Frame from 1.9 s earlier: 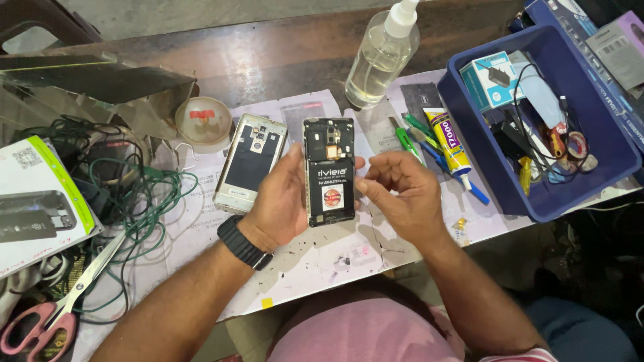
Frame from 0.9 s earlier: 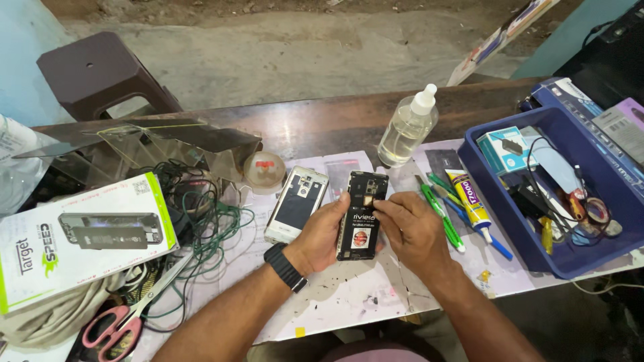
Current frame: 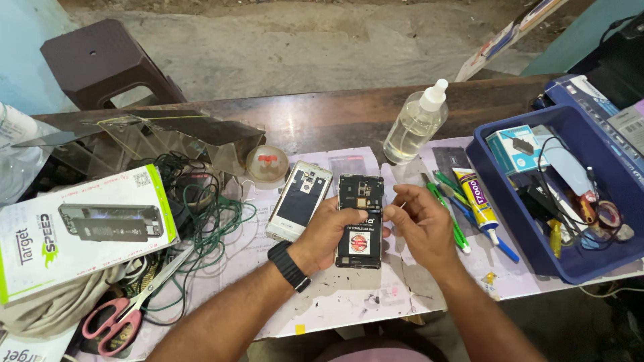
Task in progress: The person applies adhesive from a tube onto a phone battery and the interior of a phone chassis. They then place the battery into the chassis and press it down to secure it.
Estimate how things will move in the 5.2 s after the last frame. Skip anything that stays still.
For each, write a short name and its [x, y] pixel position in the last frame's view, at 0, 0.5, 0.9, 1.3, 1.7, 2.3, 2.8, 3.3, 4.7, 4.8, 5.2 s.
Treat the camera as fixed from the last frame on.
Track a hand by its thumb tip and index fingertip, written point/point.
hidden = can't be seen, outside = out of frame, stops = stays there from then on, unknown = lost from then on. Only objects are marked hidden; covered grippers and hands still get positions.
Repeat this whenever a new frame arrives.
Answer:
black open phone chassis: [360, 221] [366, 214] [371, 217] [372, 212] [368, 213] [371, 217] [370, 219] [373, 221] [375, 221] [375, 222] [372, 214]
black Riviera phone battery: [359, 235] [368, 229] [372, 233] [373, 229] [370, 229] [373, 234] [372, 237] [375, 238] [377, 238] [377, 239] [375, 231]
left hand: [363, 215]/[377, 202] [368, 214]/[370, 200] [376, 226]/[378, 210] [375, 226]/[378, 210] [373, 225]/[375, 208] [377, 229]/[380, 214] [377, 229]/[379, 213] [380, 231]/[382, 213] [367, 233]/[383, 214] [364, 229]/[382, 214] [356, 211]/[369, 200]
right hand: [388, 210]/[393, 190] [375, 232]/[374, 211] [389, 228]/[382, 213] [385, 235]/[383, 215] [396, 217]/[382, 210] [397, 211]/[385, 208] [396, 214]/[385, 213] [399, 213]/[388, 214] [396, 214]/[398, 221] [397, 212]/[398, 220] [400, 211]/[386, 201]

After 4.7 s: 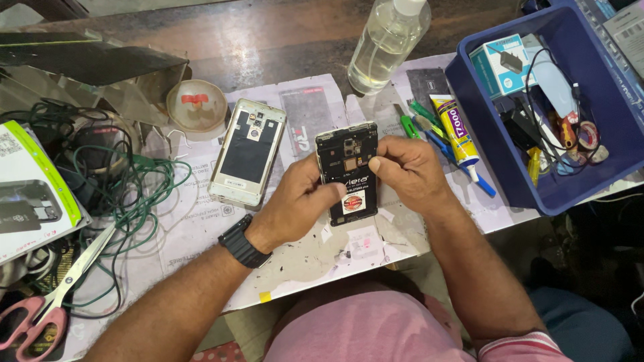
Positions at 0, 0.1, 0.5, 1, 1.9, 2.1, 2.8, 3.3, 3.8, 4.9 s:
black open phone chassis: [348, 174] [348, 175] [344, 165] [336, 155] [335, 163] [340, 168] [343, 171] [343, 170] [349, 162] [324, 151]
black Riviera phone battery: [351, 193] [351, 194] [349, 185] [341, 173] [340, 182] [344, 188] [344, 190] [345, 190] [350, 180] [325, 169]
left hand: [340, 189]/[358, 165] [335, 185]/[356, 165] [326, 163]/[341, 149] [322, 154]/[332, 135] [339, 170]/[343, 153] [344, 177]/[350, 158] [348, 181]/[354, 161] [348, 181]/[353, 159] [347, 175]/[363, 160] [297, 135]/[341, 138]
right hand: [373, 163]/[374, 170] [373, 161]/[374, 170] [377, 160]/[360, 149] [369, 183]/[348, 145] [372, 180]/[353, 154] [376, 166]/[360, 158] [373, 163]/[361, 160] [371, 161]/[363, 160] [384, 144]/[371, 147] [341, 198]/[346, 187]

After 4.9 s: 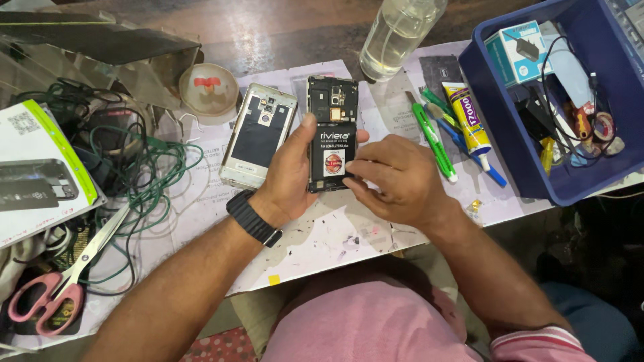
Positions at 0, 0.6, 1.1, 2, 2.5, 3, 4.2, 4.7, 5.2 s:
black open phone chassis: [332, 133] [331, 132] [330, 131] [329, 133] [329, 137] [332, 141] [353, 127] [339, 142] [342, 147]
black Riviera phone battery: [333, 151] [331, 153] [332, 151] [344, 145] [363, 122] [346, 115] [352, 149] [342, 163] [344, 169]
left hand: [305, 117]/[350, 121] [304, 115]/[347, 120] [304, 114]/[346, 121] [303, 113]/[339, 121] [299, 115]/[350, 123] [303, 113]/[358, 125] [351, 157]/[350, 133] [351, 159]/[350, 141] [352, 159]/[352, 141]
right hand: [349, 180]/[354, 167] [345, 179]/[342, 175] [343, 178]/[339, 177] [360, 168]/[356, 174] [377, 126]/[385, 106] [377, 107]/[376, 90] [361, 159]/[361, 154] [361, 162]/[359, 161] [366, 156]/[358, 149]

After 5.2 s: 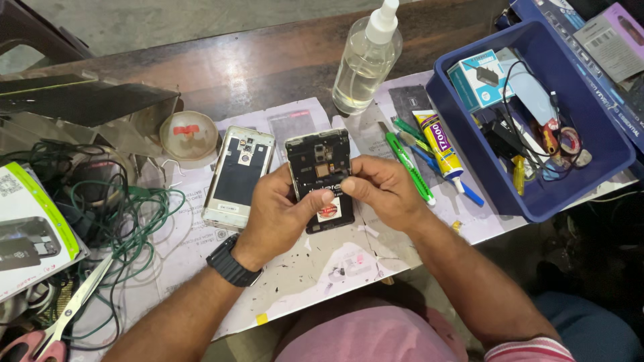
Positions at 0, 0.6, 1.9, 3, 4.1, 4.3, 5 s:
black open phone chassis: [322, 181] [316, 191] [320, 199] [315, 201] stops
black Riviera phone battery: [326, 202] [321, 210] [325, 218] [322, 221] stops
left hand: [332, 193]/[331, 175] [325, 194]/[324, 178] [331, 201]/[329, 182] [323, 192]/[296, 161] [315, 190]/[299, 161] [315, 191]/[295, 163] [319, 192]/[295, 168]
right hand: [347, 188]/[339, 181] [349, 191]/[331, 184] [347, 192]/[341, 196] [341, 194]/[335, 200] [333, 195]/[331, 200] [336, 195]/[328, 198] [341, 203]/[330, 199]

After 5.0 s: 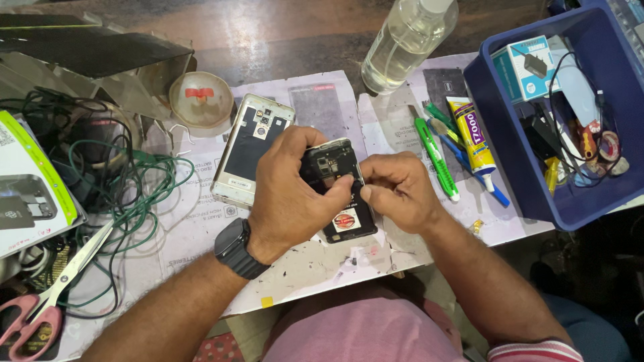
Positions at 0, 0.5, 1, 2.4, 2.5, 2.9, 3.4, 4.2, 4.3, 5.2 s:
black open phone chassis: [340, 191] [352, 190] [355, 184] [355, 187] [355, 186] [358, 185] [355, 182] [347, 181] [348, 182] [347, 176]
black Riviera phone battery: [344, 212] [365, 200] [371, 194] [373, 196] [372, 196] [374, 195] [372, 193] [362, 193] stops
left hand: [345, 178]/[324, 150] [341, 175]/[339, 146] [343, 171]/[337, 156] [346, 176]/[346, 145] [345, 176]/[346, 146] [349, 179]/[342, 153] [346, 170]/[328, 124] [336, 169]/[335, 133] [336, 171]/[336, 134] [336, 166]/[324, 115]
right hand: [366, 191]/[354, 186] [369, 188]/[346, 179] [359, 176]/[357, 177] [370, 189]/[358, 182] [369, 189]/[358, 181] [372, 189]/[359, 184] [365, 177]/[361, 176] [358, 175]/[350, 176] [358, 176]/[351, 179] [362, 167]/[356, 170]

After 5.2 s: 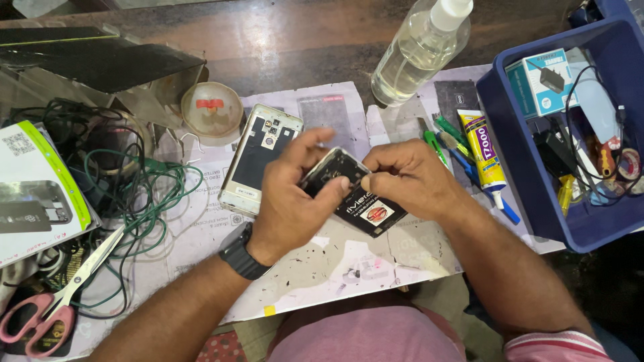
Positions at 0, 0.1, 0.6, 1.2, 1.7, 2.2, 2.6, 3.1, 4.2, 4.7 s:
black open phone chassis: [353, 192] [353, 181] [350, 176] [341, 178] [334, 176] [331, 172] [331, 175] [333, 177] [333, 181] [326, 177]
black Riviera phone battery: [368, 207] [365, 200] [356, 198] [345, 200] [337, 198] [334, 195] [333, 196] [336, 198] [335, 200] [325, 198]
left hand: [343, 183]/[332, 131] [340, 177]/[318, 121] [351, 187]/[347, 151] [350, 175]/[339, 151] [343, 175]/[330, 152] [348, 177]/[330, 144] [346, 173]/[332, 146] [343, 179]/[331, 155] [344, 183]/[331, 161] [338, 175]/[323, 151]
right hand: [369, 183]/[363, 185] [371, 172]/[366, 174] [370, 163]/[372, 172] [362, 171]/[364, 181] [359, 179]/[355, 181] [356, 178]/[354, 178] [359, 181]/[355, 173] [363, 184]/[355, 170] [362, 180]/[354, 174] [353, 187]/[344, 176]

